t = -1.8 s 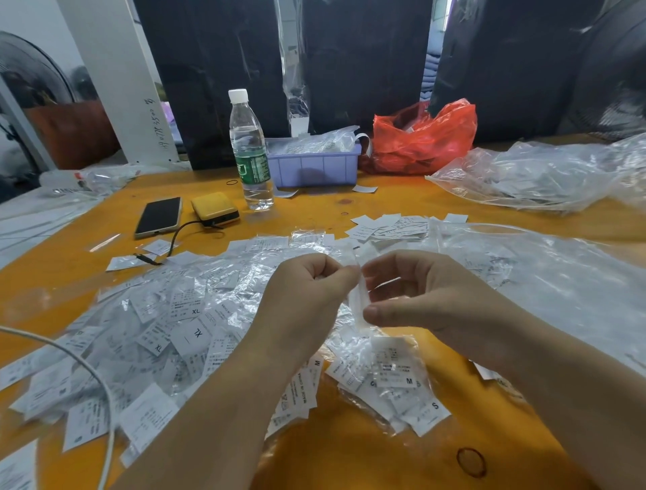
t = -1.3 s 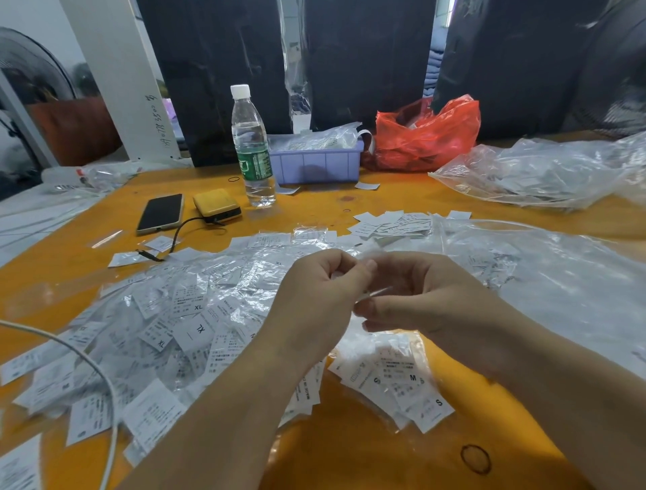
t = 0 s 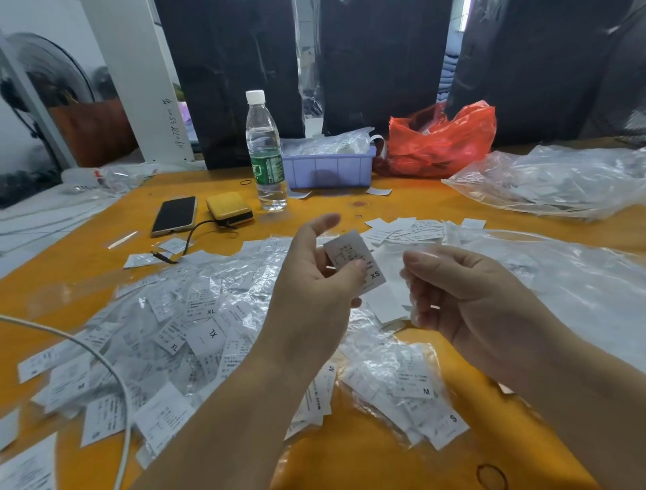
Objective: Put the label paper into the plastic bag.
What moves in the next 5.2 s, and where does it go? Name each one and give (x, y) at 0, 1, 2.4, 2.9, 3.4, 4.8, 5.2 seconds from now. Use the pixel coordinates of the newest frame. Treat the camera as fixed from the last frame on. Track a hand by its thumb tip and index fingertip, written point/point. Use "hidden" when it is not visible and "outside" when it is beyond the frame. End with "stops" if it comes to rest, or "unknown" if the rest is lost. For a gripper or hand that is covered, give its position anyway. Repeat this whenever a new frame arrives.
left hand: (364, 257)/(350, 213) (353, 249)/(351, 239) (353, 252)/(353, 242) (352, 251)/(355, 240) (352, 251)/(352, 241) (351, 245)/(338, 228) (351, 245)/(334, 227)
right hand: (404, 265)/(405, 282) (405, 267)/(412, 277) (395, 288)/(401, 280) (407, 277)/(402, 281) (402, 270)/(401, 277) stops

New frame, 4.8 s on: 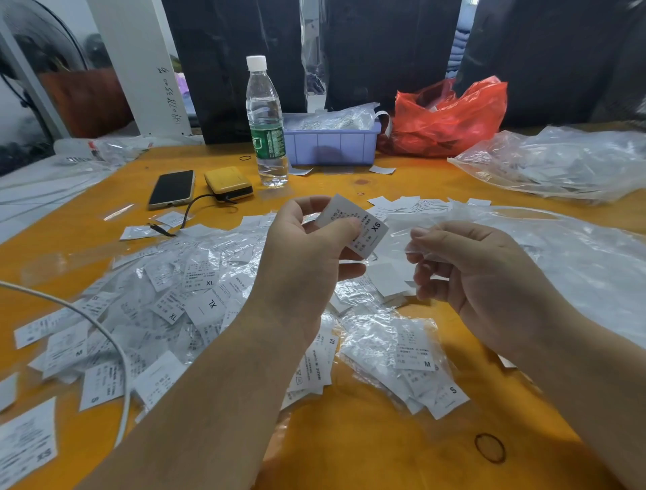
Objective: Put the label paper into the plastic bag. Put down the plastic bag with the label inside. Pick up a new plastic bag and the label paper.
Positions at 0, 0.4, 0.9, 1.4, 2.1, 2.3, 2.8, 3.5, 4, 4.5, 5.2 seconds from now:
white XS label paper: (353, 225) (353, 226) (353, 225) (363, 231) (368, 234) (388, 252) (411, 250) (414, 289) (437, 349) stops
small clear plastic bag: (416, 242) (415, 242) (418, 238) (417, 239) (405, 256) (400, 257) (413, 252) (414, 289) (430, 338) (441, 347) (441, 347)
left hand: (356, 216)/(343, 198) (356, 216)/(338, 196) (354, 217)/(336, 195) (366, 223)/(347, 199) (371, 225)/(355, 208) (376, 229)/(370, 224) (387, 227)/(389, 225) (375, 247)/(400, 247) (378, 341)/(395, 298) (401, 292)/(392, 298) (460, 297)/(456, 310)
right hand: (409, 236)/(407, 256) (409, 240)/(408, 258) (413, 238)/(412, 252) (410, 241)/(408, 254) (390, 271)/(393, 273) (386, 271)/(392, 272) (406, 251)/(391, 251) (398, 262)/(396, 242) (404, 288)/(412, 292) (414, 263)/(420, 273) (586, 312)/(546, 299)

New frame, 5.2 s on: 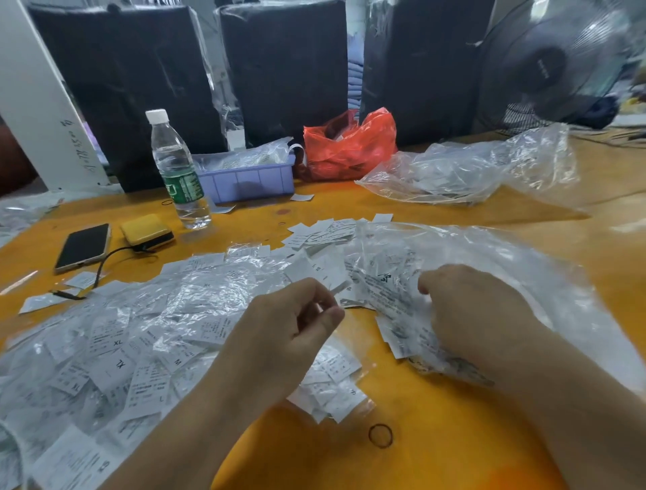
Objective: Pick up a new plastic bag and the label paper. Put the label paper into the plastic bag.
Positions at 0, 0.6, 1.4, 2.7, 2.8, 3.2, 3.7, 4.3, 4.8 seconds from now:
white XL label paper: hidden hidden hidden (305, 263) (305, 260) (307, 259) (318, 245) (304, 262) (302, 271)
small clear plastic bag: hidden hidden (298, 285) (252, 275) (255, 274) (264, 277) (269, 275) (267, 273) (277, 282)
left hand: (341, 310)/(337, 322) (340, 310)/(340, 319) (255, 266)/(254, 254) (251, 267)/(254, 251) (254, 269)/(257, 251) (262, 277)/(266, 262) (251, 273)/(266, 269) (255, 268)/(258, 272) (263, 269)/(270, 273)
right hand: (448, 300)/(423, 295) (402, 271)/(396, 277) (285, 270)/(272, 275) (302, 266)/(297, 263) (302, 262)/(302, 236) (305, 261)/(302, 227) (309, 257)/(297, 253) (294, 270)/(287, 259) (287, 281)/(281, 269)

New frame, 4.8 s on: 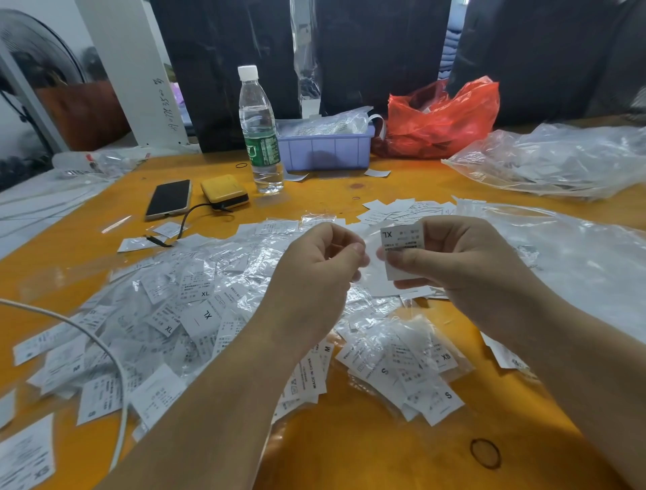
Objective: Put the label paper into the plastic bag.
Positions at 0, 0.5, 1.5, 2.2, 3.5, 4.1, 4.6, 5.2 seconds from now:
white XL label paper: (404, 251) (419, 236) (412, 239) (408, 252) (392, 276) (380, 260) (380, 264) (372, 266)
small clear plastic bag: (373, 258) (377, 256) (374, 257) (377, 265) (384, 270) (382, 260) (382, 263) (375, 263)
left hand: (359, 242)/(367, 247) (362, 239)/(369, 249) (361, 236)/(362, 254) (371, 243)/(370, 263) (380, 251)/(383, 272) (370, 240)/(376, 257) stops
right hand: (386, 259)/(380, 245) (400, 237)/(394, 231) (391, 253)/(390, 244) (391, 268)/(387, 255) (396, 268)/(383, 221) (396, 250)/(400, 226) (398, 247)/(405, 225) (375, 266)/(376, 277)

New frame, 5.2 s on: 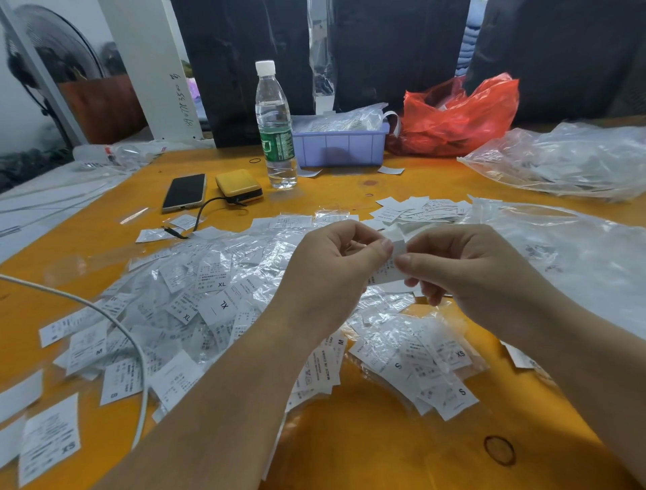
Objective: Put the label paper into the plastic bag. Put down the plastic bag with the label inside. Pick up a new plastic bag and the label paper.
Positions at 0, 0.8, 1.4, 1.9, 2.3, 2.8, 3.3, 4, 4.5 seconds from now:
white XL label paper: (389, 261) (380, 263) hidden hidden hidden (409, 295) (410, 275) (429, 334) (429, 334)
small clear plastic bag: (392, 258) (390, 255) (411, 309) (404, 301) (399, 291) (405, 293) (410, 277) (429, 332) (429, 332)
left hand: (389, 239)/(391, 253) (381, 237)/(386, 251) (367, 257)/(360, 244) (382, 267)/(378, 258) (382, 269)/(376, 237) (392, 277)/(393, 277) (405, 265)/(407, 273) (378, 254)/(377, 211) (398, 237)/(397, 260)
right hand: (392, 261)/(392, 272) (403, 247)/(409, 257) (412, 288)/(406, 272) (416, 264)/(412, 279) (402, 269)/(401, 278) (399, 264)/(394, 270) (408, 247)/(403, 249) (420, 282)/(406, 276) (402, 289)/(386, 247)

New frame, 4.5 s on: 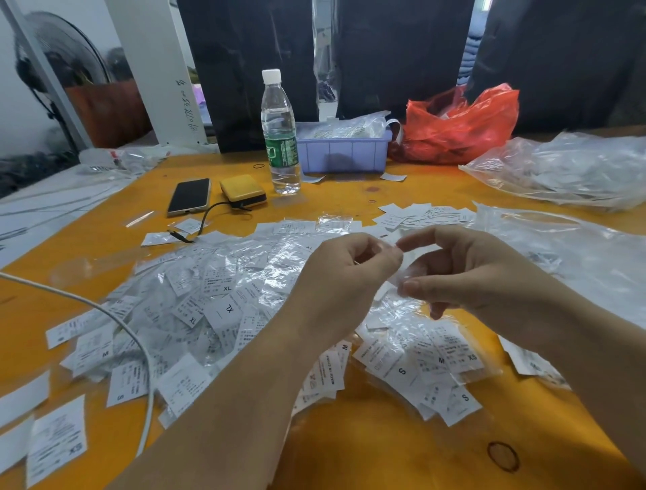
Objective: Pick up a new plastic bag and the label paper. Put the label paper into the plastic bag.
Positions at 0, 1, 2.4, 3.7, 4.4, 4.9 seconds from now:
small clear plastic bag: (398, 265) (423, 263) (447, 243) (435, 251) stops
left hand: (402, 244)/(401, 266) (403, 260)/(409, 269) (396, 244)/(412, 268) (384, 243)/(386, 274) stops
right hand: (406, 296)/(390, 253) (429, 246)/(422, 221) (433, 231)/(438, 253) (426, 245)/(420, 255) (426, 247)/(412, 251) (422, 249)/(410, 255)

